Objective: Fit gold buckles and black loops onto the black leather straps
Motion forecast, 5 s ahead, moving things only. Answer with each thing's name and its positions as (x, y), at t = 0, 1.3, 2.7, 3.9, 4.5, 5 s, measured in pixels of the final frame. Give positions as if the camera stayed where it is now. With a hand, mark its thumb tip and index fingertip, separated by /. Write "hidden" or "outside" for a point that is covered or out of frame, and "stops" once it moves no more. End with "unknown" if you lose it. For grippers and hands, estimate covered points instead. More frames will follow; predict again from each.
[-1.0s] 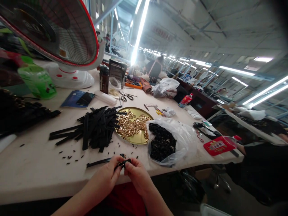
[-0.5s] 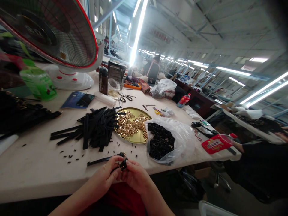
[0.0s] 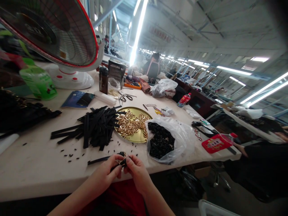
left hand: (122, 166)/(124, 162) (121, 167)/(118, 166) (121, 165)/(121, 165) (116, 166)/(114, 172) (120, 168)/(116, 173) (123, 169)/(118, 174)
right hand: (128, 158)/(125, 162) (124, 162)/(127, 159) (123, 165)/(125, 163) stops

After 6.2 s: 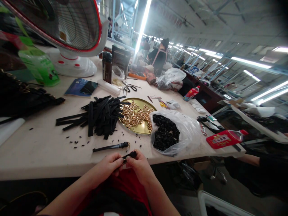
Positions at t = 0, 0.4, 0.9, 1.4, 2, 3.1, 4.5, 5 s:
black leather strap with gold buckle: (129, 155) (129, 156) (128, 158) (128, 158) (123, 155) (123, 162) (121, 166) (122, 170)
left hand: (126, 158)/(123, 164) (126, 159)/(123, 167) (127, 160)/(123, 165) (126, 156)/(120, 161) (123, 157)/(126, 153) (123, 161)/(123, 160) (120, 172)/(123, 170) (120, 174)/(123, 174)
right hand: (127, 158)/(131, 157) (128, 158)/(132, 158) (128, 159)/(128, 159) (126, 161)/(127, 158) (128, 153)/(126, 151) (127, 158)/(125, 158) (126, 163)/(128, 161) (125, 172)/(123, 171)

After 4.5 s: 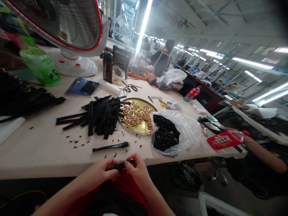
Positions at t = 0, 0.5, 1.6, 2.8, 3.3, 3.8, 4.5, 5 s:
black leather strap with gold buckle: (121, 166) (122, 170) (123, 143) (110, 138) stops
black leather strap: hidden hidden hidden (117, 150) (120, 153) (121, 153) (123, 157) (124, 158)
small black loop: hidden hidden hidden hidden hidden (157, 134) (137, 147) (136, 148)
left hand: (120, 172)/(123, 170) (120, 174)/(123, 174) (121, 145)/(119, 148) (104, 150)/(104, 148) (126, 152)/(126, 151) (125, 154)/(127, 150) (127, 154)/(129, 156) (128, 156)/(132, 157)
right hand: (125, 163)/(128, 161) (125, 172)/(123, 171) (126, 142)/(125, 140) (139, 144)/(136, 147) (158, 133)/(157, 131) (158, 135)/(157, 135) (138, 146)/(138, 145) (138, 146)/(138, 144)

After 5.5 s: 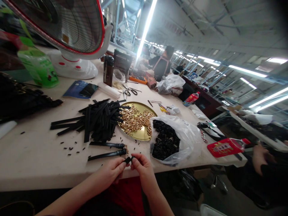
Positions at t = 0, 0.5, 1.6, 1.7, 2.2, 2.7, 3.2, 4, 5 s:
black leather strap: (122, 164) (122, 170) (128, 169) (125, 171) (123, 168) (124, 165) (120, 161) (114, 149) (116, 157)
small black loop: (129, 160) (127, 168) (127, 171) (125, 171) (124, 168) (125, 165) (121, 161) hidden hidden
small black loop: hidden hidden hidden hidden hidden (154, 146) (147, 143) hidden hidden
gold buckle: hidden hidden hidden hidden hidden hidden hidden (125, 147) (125, 155)
left hand: (129, 163)/(130, 168) (127, 169)/(126, 177) (129, 172)/(131, 169) (129, 172)/(131, 171) (126, 172)/(128, 168) (130, 163)/(125, 171) (122, 161)/(120, 169) (122, 148)/(121, 151) (122, 161)/(122, 163)
right hand: (133, 159)/(131, 156) (129, 167)/(128, 163) (130, 166)/(127, 168) (143, 158)/(140, 161) (156, 146)/(155, 144) (152, 148)/(154, 147) (144, 138)/(143, 137) (125, 148)/(127, 149) (124, 161)/(123, 162)

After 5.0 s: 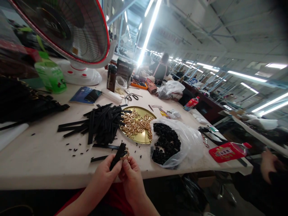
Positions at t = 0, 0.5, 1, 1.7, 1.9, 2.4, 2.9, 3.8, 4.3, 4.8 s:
black leather strap: (117, 157) (120, 161) (119, 162) (117, 158) (120, 160) (122, 166) (123, 167) (124, 163) stops
small black loop: hidden hidden hidden hidden hidden hidden hidden hidden (135, 156) (129, 160)
gold buckle: (126, 156) (125, 157) (124, 159) (122, 161) (128, 160) (123, 165) (120, 168) (119, 165) hidden hidden
left hand: (123, 161)/(123, 163) (124, 162)/(124, 163) (122, 163)/(122, 167) (122, 161)/(121, 164) (119, 166)/(118, 171) (123, 171)/(123, 174) (126, 170)/(124, 179) (125, 166)/(119, 171) (125, 161)/(123, 168) (123, 163)/(125, 163)
right hand: (125, 161)/(124, 163) (127, 157)/(121, 162) (124, 164)/(118, 155) (125, 163)/(125, 167) (131, 159)/(129, 160) (125, 165)/(126, 162) (127, 163)/(127, 170) (125, 164)/(121, 168) (137, 156)/(136, 150) (133, 158)/(131, 151)

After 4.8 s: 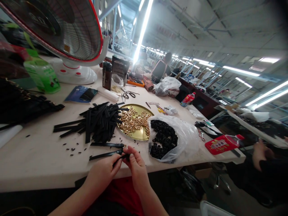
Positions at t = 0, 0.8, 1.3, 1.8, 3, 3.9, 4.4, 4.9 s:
small black loop: (127, 157) (126, 158) (127, 155) (130, 153) (127, 153) (126, 155) (124, 159) (123, 162)
left hand: (121, 160)/(123, 160) (121, 160)/(122, 166) (125, 159)/(124, 166) (124, 156)/(123, 161) (125, 158)/(124, 164) (121, 159)/(124, 159) (123, 161)/(124, 165) (119, 163)/(118, 157)
right hand: (131, 155)/(129, 148) (129, 157)/(127, 148) (131, 151)/(132, 143) (131, 150)/(132, 145) (130, 152)/(131, 145) (128, 154)/(128, 154) (126, 158)/(126, 156) (129, 158)/(123, 161)

